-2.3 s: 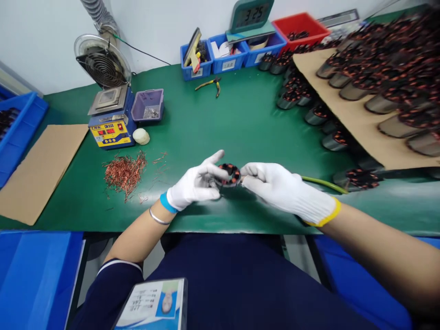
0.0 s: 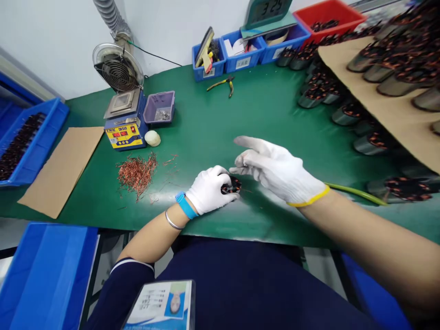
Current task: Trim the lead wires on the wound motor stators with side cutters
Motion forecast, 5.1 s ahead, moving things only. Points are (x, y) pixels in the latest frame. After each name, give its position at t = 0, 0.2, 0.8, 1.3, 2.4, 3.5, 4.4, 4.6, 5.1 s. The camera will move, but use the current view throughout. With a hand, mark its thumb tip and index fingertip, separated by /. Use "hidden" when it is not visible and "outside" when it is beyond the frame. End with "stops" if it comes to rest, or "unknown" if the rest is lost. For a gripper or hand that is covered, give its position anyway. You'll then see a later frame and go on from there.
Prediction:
copper-wound motor stator: (231, 186) (229, 185) (229, 187) (230, 186) (236, 178) (246, 192) (234, 195) (230, 192) (228, 189)
left hand: (237, 197)/(228, 189) (233, 197)/(226, 189) (231, 196)/(226, 189) (230, 196)/(225, 190) (239, 198)/(236, 175) (229, 174)/(222, 187) (240, 213)/(245, 187) (235, 202)/(232, 183) (236, 201)/(228, 183)
right hand: (240, 158)/(235, 142) (258, 163)/(255, 149) (246, 188)/(239, 183) (245, 185)/(247, 184) (254, 183)/(254, 186) (260, 184)/(262, 191) (243, 186)/(243, 187) (258, 179)/(252, 176) (258, 181)/(253, 181)

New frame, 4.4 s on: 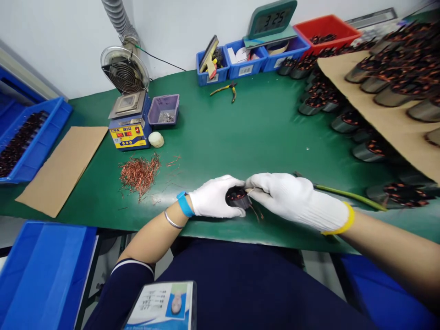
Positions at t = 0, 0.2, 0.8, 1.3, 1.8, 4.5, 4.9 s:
copper-wound motor stator: (237, 197) (234, 194) (231, 192) (226, 182) (121, 174) (163, 215) (163, 215)
left hand: (244, 216)/(248, 190) (238, 205)/(235, 185) (239, 204)/(231, 186) (235, 190)/(224, 176) (143, 164)/(124, 162) (159, 260)/(158, 247) (150, 250)/(151, 251)
right hand: (247, 189)/(247, 190) (262, 182)/(255, 179) (262, 185)/(257, 185) (285, 161)/(298, 147) (187, 251)/(175, 216) (159, 265)/(158, 255) (165, 256)/(159, 248)

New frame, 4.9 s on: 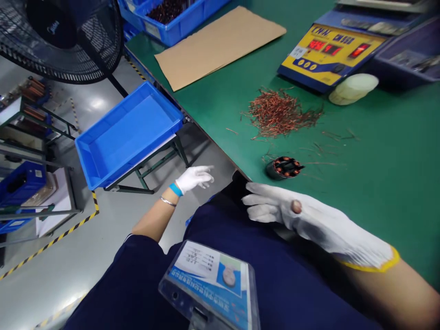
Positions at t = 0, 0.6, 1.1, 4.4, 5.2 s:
copper-wound motor stator: (284, 169) (284, 169) (398, 220) (420, 200) (414, 200)
left hand: (213, 178)/(208, 178) (272, 179)/(273, 143) (397, 242)/(421, 206) (421, 213)/(415, 204) (411, 209)/(410, 202)
right hand: (289, 201)/(245, 186) (316, 183)/(321, 151) outside outside outside

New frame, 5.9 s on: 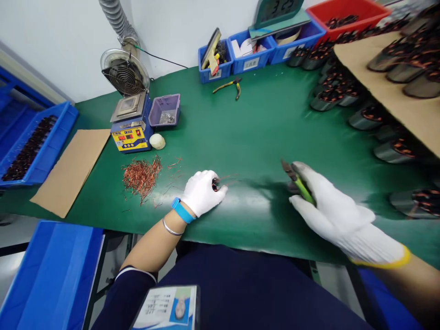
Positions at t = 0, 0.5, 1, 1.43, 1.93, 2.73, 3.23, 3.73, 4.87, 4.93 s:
copper-wound motor stator: (215, 184) (216, 184) (216, 184) (215, 184) (211, 192) (223, 190) (225, 191) (218, 189) outside hidden
green-handled side cutters: (299, 183) (256, 203) (251, 196) (250, 196) (279, 194) (265, 216) (260, 211) (267, 206) (279, 203) (279, 203)
left hand: (223, 187)/(218, 184) (224, 186)/(218, 184) (224, 187)/(218, 184) (223, 189)/(217, 183) (202, 173)/(191, 163) (228, 188)/(227, 188) (230, 187)/(229, 189) (230, 193)/(226, 175) (212, 168)/(208, 162) (212, 169)/(208, 162)
right hand: (289, 195)/(289, 169) (261, 212)/(239, 191) (249, 206)/(231, 189) (243, 210)/(232, 196) (281, 197)/(262, 187) (267, 224)/(245, 210) (255, 224)/(246, 211) (263, 217)/(257, 208) outside (392, 119)/(393, 114)

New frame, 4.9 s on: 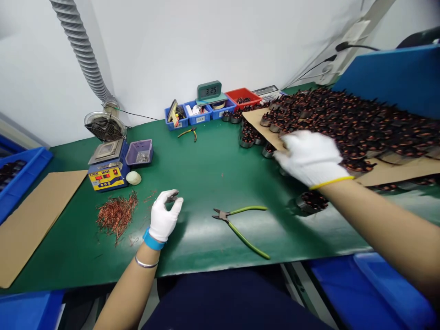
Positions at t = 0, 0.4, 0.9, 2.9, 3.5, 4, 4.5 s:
green-handled side cutters: (232, 220) (232, 220) (260, 231) hidden hidden (228, 191) (238, 188)
pile of copper wire clippings: (117, 214) (117, 214) (117, 214) (107, 219) (100, 224) (113, 220) hidden
left hand: (180, 198)/(178, 192) (192, 202)/(187, 192) (277, 211)/(267, 187) (149, 191)/(124, 193) (153, 202)/(129, 198) (170, 213)/(149, 196) (244, 225)/(234, 194)
right hand: (271, 157)/(274, 154) (248, 213)/(233, 208) (292, 233)/(278, 227) unknown

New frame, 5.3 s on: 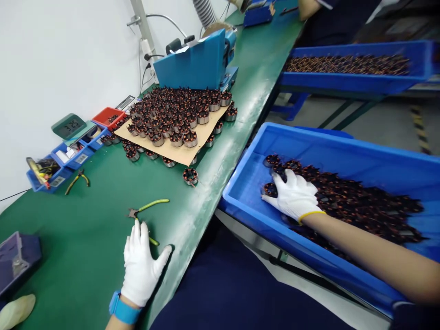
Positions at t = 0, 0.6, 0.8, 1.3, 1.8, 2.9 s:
right hand: (264, 189)/(276, 172) (251, 190)/(260, 175) (252, 191)/(260, 174) (255, 191)/(260, 173) (254, 189)/(256, 163) (252, 184)/(252, 174)

